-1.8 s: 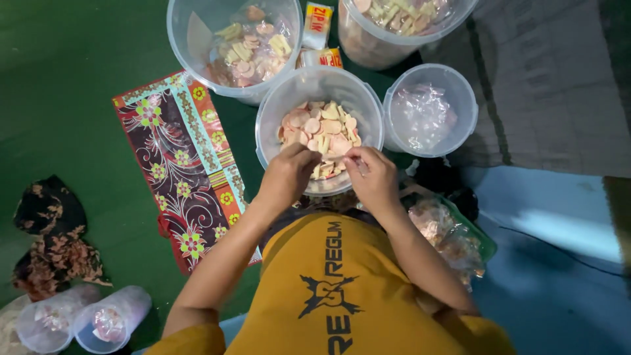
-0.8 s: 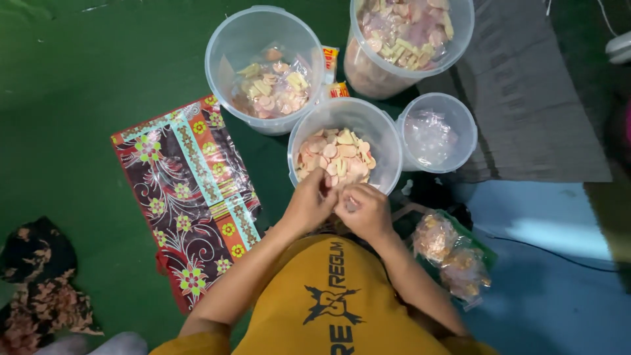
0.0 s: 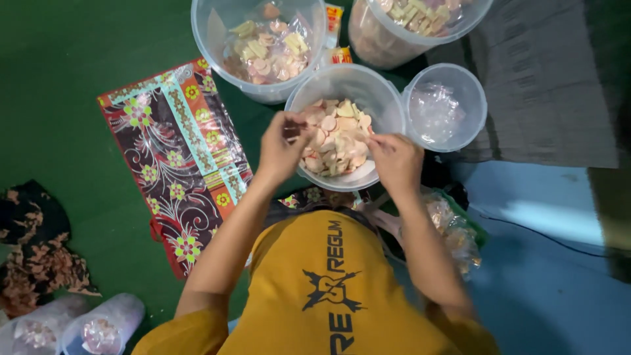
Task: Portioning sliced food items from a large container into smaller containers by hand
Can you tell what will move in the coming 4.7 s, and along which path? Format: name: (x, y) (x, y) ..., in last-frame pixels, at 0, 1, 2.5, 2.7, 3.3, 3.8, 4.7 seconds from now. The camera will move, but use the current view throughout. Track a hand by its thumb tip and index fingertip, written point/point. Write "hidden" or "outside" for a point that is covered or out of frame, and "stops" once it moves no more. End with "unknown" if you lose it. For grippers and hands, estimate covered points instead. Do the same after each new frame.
small clear bag of sliced food: (340, 140) (441, 112) hidden hidden hidden hidden hidden
small clear bag of sliced food: hidden hidden (337, 161) (342, 160) (351, 164) (455, 105) hidden
small clear bag of sliced food: hidden hidden hidden hidden hidden (293, 40) (256, 32)
left hand: (311, 132)/(301, 120) (318, 154)/(312, 150) (328, 162)/(322, 161) (327, 162)/(325, 166) (342, 161)/(339, 158) (351, 148)/(336, 126) (250, 47)/(242, 40)
right hand: (367, 141)/(370, 135) (476, 129)/(466, 139) (352, 168)/(354, 173) (352, 164)/(357, 168) (365, 163)/(364, 150) (467, 132)/(477, 112) (436, 135)/(444, 121)

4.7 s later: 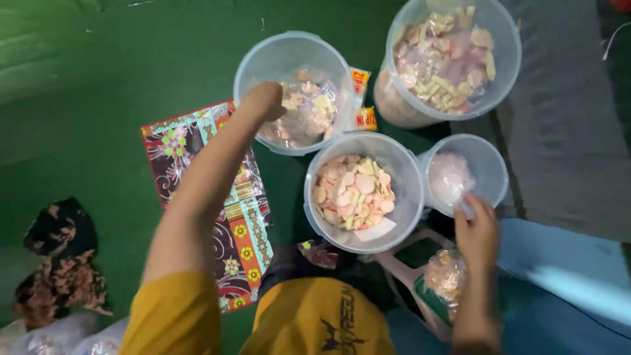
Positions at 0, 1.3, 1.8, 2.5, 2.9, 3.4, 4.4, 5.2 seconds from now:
small clear bag of sliced food: (292, 99) (341, 203) (369, 207) (457, 177) hidden hidden hidden hidden
small clear bag of sliced food: hidden hidden hidden (317, 100) (317, 100) (317, 98) (351, 217) (357, 203)
left hand: (285, 110)/(278, 103) (310, 209)/(320, 199) (347, 211)/(355, 198) (319, 193)/(318, 189) (299, 97)/(296, 95) (313, 92)/(315, 91) (348, 212)/(344, 223) (340, 204)/(339, 202)
right hand: (456, 208)/(465, 196) (348, 212)/(354, 208) (392, 212)/(397, 205) (463, 203)/(468, 191) (410, 252)/(412, 245) (400, 265)/(401, 260) (357, 212)/(366, 210) (378, 204)/(376, 193)

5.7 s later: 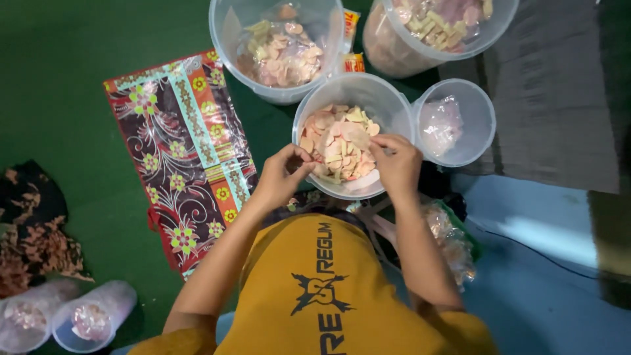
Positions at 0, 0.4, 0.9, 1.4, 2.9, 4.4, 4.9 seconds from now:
small clear bag of sliced food: (345, 143) (397, 132) (445, 123) hidden hidden hidden hidden
small clear bag of sliced food: hidden hidden hidden (284, 41) (390, 175) hidden hidden
left hand: (315, 167)/(309, 161) (299, 172)/(294, 167) (262, 60)/(264, 52) (281, 41)/(280, 35) (383, 184)/(385, 180) (277, 56)/(276, 45) (257, 67)/(261, 48)
right hand: (368, 145)/(372, 138) (402, 142)/(409, 134) (434, 181)/(440, 176) (410, 204)/(417, 200) (407, 185)/(411, 185) (426, 186)/(426, 186) (401, 223)/(402, 220)

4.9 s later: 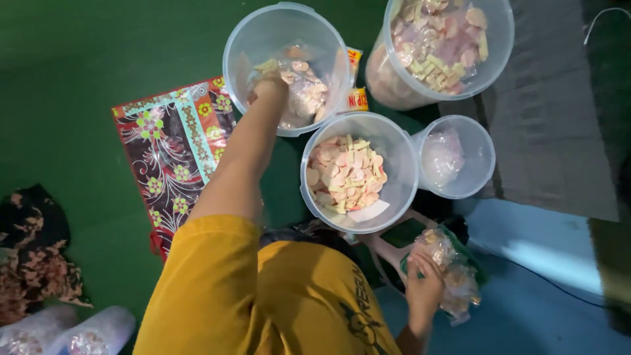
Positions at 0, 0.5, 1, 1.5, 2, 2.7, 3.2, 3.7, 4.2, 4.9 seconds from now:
small clear bag of sliced food: (264, 69) (272, 79) (344, 151) (355, 215) (382, 224) (369, 205) (357, 188) (445, 161) hidden hidden
left hand: (270, 106)/(274, 87) (270, 94)/(271, 85) (349, 161)/(340, 134) (356, 210)/(354, 210) (395, 235)/(386, 229) (357, 212)/(355, 210) (326, 208)/(319, 204) (303, 149)/(293, 143) (306, 102)/(292, 79) (281, 74)/(281, 76)
right hand: (412, 259)/(412, 256) (403, 227)/(403, 223) (365, 200)/(379, 174) (361, 210)/(361, 206) (394, 224)/(393, 226) (391, 205)/(387, 200) (380, 182)/(384, 173) (461, 203)/(487, 197) (417, 251)/(423, 241) (403, 237)/(404, 215)

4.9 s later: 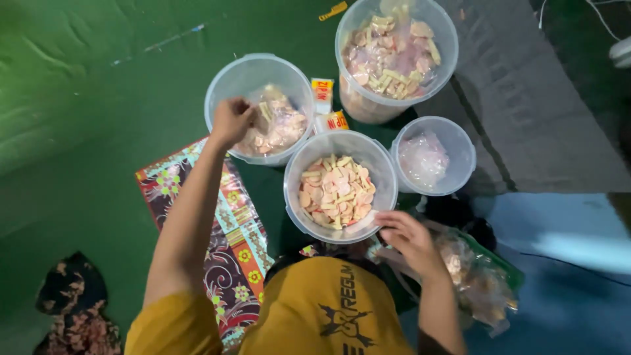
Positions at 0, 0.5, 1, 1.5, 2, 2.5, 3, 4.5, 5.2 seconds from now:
small clear bag of sliced food: (262, 113) (322, 187) (350, 191) (359, 185) (351, 188) (339, 203) (347, 202) (425, 154) hidden
small clear bag of sliced food: hidden hidden hidden hidden hidden hidden hidden (271, 117) (304, 146)
left hand: (253, 109)/(253, 111) (302, 186)/(305, 186) (352, 199)/(341, 185) (336, 185)/(337, 174) (338, 197)/(338, 191) (347, 224)/(341, 220) (333, 211)/(343, 212) (276, 142)/(278, 113) (288, 142)/(292, 145)
right hand: (381, 233)/(381, 212) (333, 181)/(336, 176) (384, 186)/(379, 184) (409, 188)/(403, 185) (389, 194)/(383, 192) (346, 216)/(346, 217) (354, 215)/(359, 217) (440, 233)/(444, 229) (361, 220)/(370, 198)

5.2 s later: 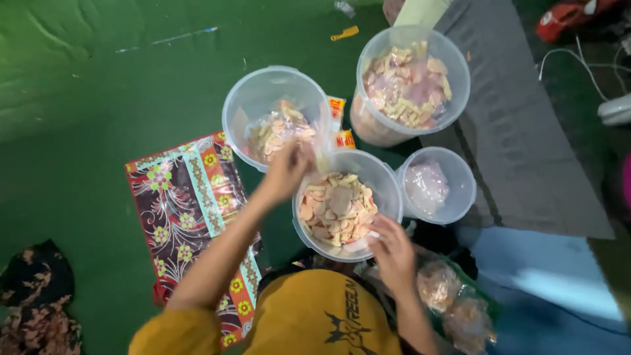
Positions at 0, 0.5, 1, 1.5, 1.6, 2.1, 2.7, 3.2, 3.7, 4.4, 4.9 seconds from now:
small clear bag of sliced food: (321, 161) (336, 226) (372, 243) (371, 239) (362, 240) (333, 235) (343, 222) (377, 197) (428, 186) hidden hidden
small clear bag of sliced food: hidden hidden hidden hidden hidden hidden hidden hidden hidden (301, 130) (347, 207)
left hand: (307, 155)/(310, 158) (320, 233)/(321, 230) (378, 244)/(362, 256) (372, 241)/(367, 246) (364, 237)/(359, 246) (323, 237)/(321, 238) (320, 228)/(320, 219) (300, 229)/(294, 226) (282, 145)/(281, 139) (306, 129)/(298, 120) (349, 199)/(346, 186)
right hand: (369, 238)/(379, 218) (348, 228)/(350, 212) (375, 243)/(374, 242) (373, 233)/(372, 233) (362, 234)/(362, 230) (341, 241)/(340, 243) (366, 217)/(367, 217) (380, 199)/(382, 192) (429, 222)/(431, 216) (402, 263)/(406, 258) (350, 201)/(345, 197)

